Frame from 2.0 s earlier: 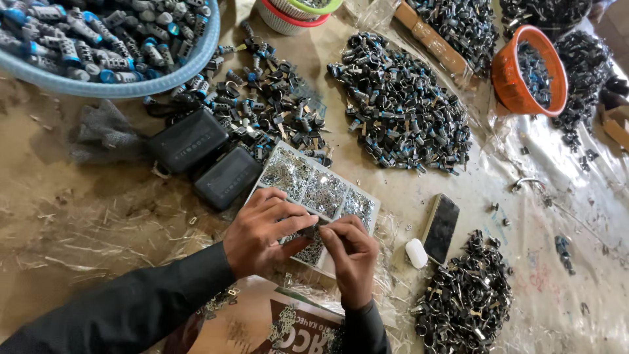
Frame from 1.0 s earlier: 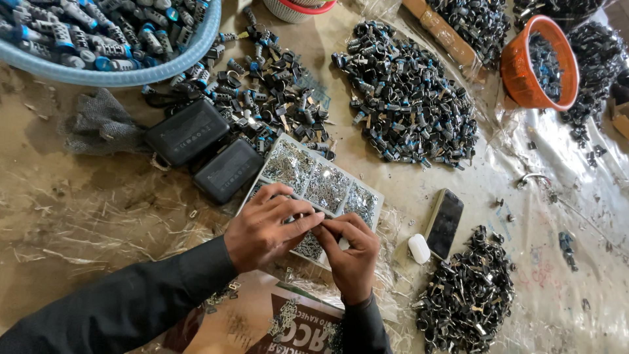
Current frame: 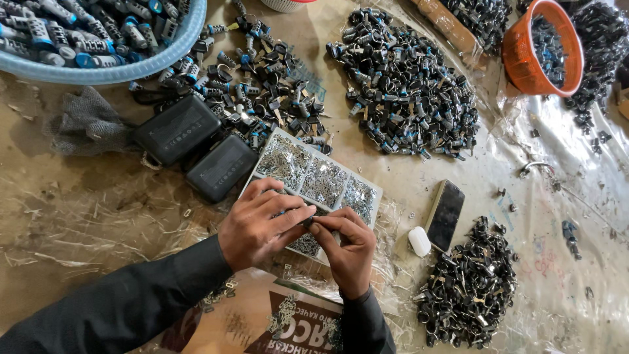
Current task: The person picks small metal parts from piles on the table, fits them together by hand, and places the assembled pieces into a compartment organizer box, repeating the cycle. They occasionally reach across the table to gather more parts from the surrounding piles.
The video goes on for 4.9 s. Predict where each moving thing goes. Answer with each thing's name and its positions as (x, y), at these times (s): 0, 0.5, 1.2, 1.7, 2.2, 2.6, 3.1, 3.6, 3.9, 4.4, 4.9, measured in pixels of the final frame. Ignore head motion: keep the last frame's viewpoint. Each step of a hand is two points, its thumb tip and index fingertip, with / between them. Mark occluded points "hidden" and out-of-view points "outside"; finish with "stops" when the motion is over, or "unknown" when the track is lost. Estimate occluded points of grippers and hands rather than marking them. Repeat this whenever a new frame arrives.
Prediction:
metal lock cylinder with blue cap: (306, 221) (323, 214) (342, 230) (337, 245) (334, 234) (287, 329) outside outside outside outside outside
left hand: (303, 229)/(312, 208) (321, 224)/(327, 201) (338, 237)/(342, 215) (337, 260)/(343, 233) (337, 244)/(334, 218) outside/(293, 324) outside outside outside outside outside
right hand: (314, 227)/(315, 220) (331, 222)/(330, 217) (438, 246)/(454, 237) (542, 240)/(566, 223) (508, 303)/(519, 301) (402, 350)/(407, 338) outside outside outside outside outside

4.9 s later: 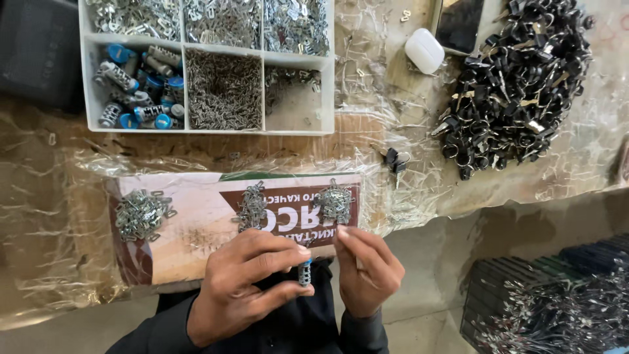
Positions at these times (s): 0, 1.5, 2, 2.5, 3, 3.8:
metal lock cylinder with blue cap: (305, 272) (286, 263) (318, 281) (299, 274) (286, 266) (266, 253)
left hand: (305, 291)/(302, 253) (286, 281)/(280, 248) (314, 299)/(313, 264) (297, 296)/(296, 259) (284, 290)/(278, 255) (260, 271)/(250, 234)
right hand: (338, 235)/(345, 231) (318, 273)/(329, 264) (327, 290)/(332, 284) (334, 276)/(337, 270) (302, 272)/(305, 266) (287, 253)/(297, 251)

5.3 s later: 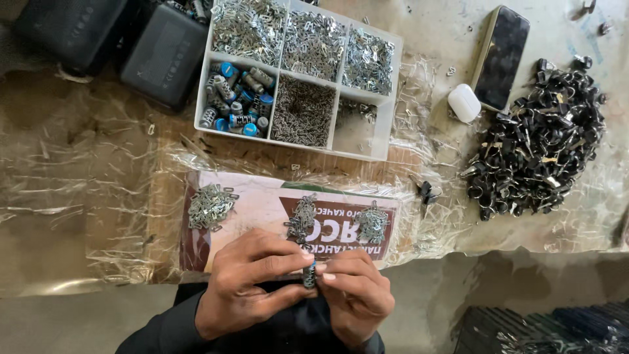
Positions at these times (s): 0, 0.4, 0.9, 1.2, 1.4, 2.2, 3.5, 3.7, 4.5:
metal lock cylinder with blue cap: (310, 273) (315, 273) (317, 277) (305, 276) (279, 252) (332, 280) (310, 262) (325, 270) (335, 278)
left hand: (307, 292)/(306, 258) (311, 289)/(314, 258) (312, 289)/(319, 262) (304, 291)/(300, 260) (284, 270)/(272, 234) (329, 296)/(328, 265) (312, 278)/(306, 243) (324, 287)/(321, 255) (329, 291)/(334, 261)
right hand: (314, 279)/(327, 275) (319, 272)/(330, 270) (321, 281)/(327, 272) (323, 265)/(338, 259) (297, 280)/(317, 252) (342, 289)/(350, 284) (326, 280)/(323, 269) (332, 290)/(341, 285) (336, 289)/(345, 286)

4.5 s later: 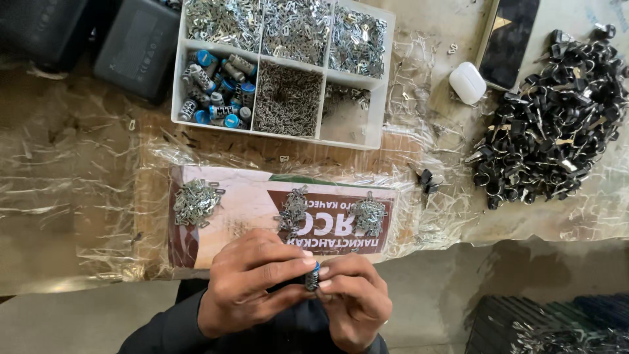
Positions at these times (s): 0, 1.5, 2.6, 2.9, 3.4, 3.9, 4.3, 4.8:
metal lock cylinder with blue cap: (313, 276) (328, 269) (326, 263) (327, 254) (328, 241) (330, 255) (327, 259) (374, 130)
black-headed keys on a ring: (428, 182) (428, 182) (428, 182) (428, 182) (434, 186) (363, 254) (340, 252) (381, 123)
left hand: (308, 290)/(309, 259) (328, 282)/(327, 255) (320, 279)/(322, 246) (319, 271)/(337, 250) (320, 251)/(326, 231) (323, 262)/(330, 244) (314, 268)/(321, 251) (268, 260)/(235, 213)
right hand: (319, 287)/(327, 283) (329, 281)/(330, 274) (336, 278)/(338, 256) (336, 267)/(345, 248) (433, 185)/(449, 176) (368, 257)/(378, 246) (338, 260)/(346, 248) (400, 135)/(402, 111)

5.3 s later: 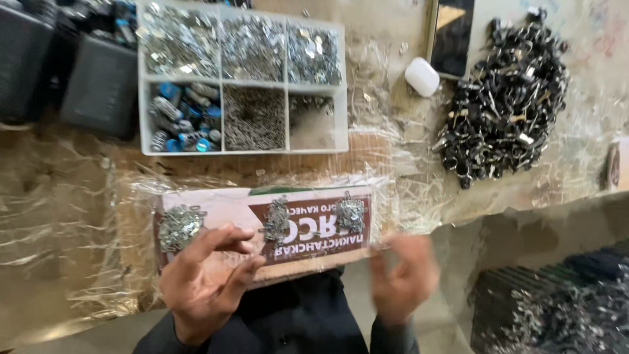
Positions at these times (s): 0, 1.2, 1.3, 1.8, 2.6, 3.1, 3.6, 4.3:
metal lock cylinder with blue cap: hidden hidden hidden hidden hidden hidden (261, 198) (229, 59)
left hand: (257, 258)/(225, 225) (346, 275)/(339, 227) (338, 271)/(324, 225) (334, 271)/(317, 219) (218, 181)/(214, 148) (180, 135)/(175, 123) (260, 216)/(262, 169) (233, 83)/(219, 37)
right hand: (373, 245)/(386, 240) (372, 245)/(373, 246) (373, 244)/(374, 244) (366, 246)/(367, 245) (373, 241)/(374, 237) (346, 236)/(356, 229) (285, 185)/(281, 162) (253, 62)/(252, 52)

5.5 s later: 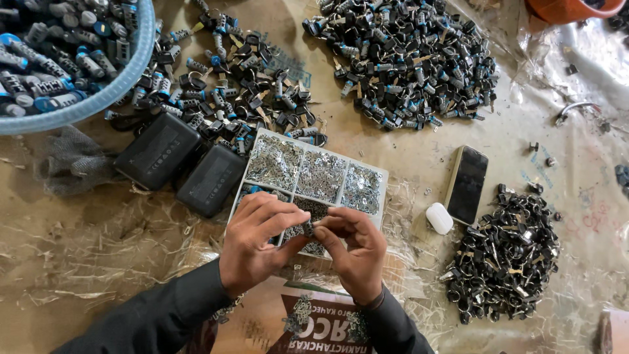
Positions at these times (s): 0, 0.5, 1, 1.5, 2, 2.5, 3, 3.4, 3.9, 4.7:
right hand: (321, 231)/(330, 211) (317, 233)/(325, 219) (318, 232)/(318, 229) (321, 228)/(319, 229) (317, 228)/(319, 225) (315, 217)/(320, 212) (313, 228)/(315, 225) (309, 228)/(311, 224) (316, 219)/(317, 213) (321, 228)/(327, 217)

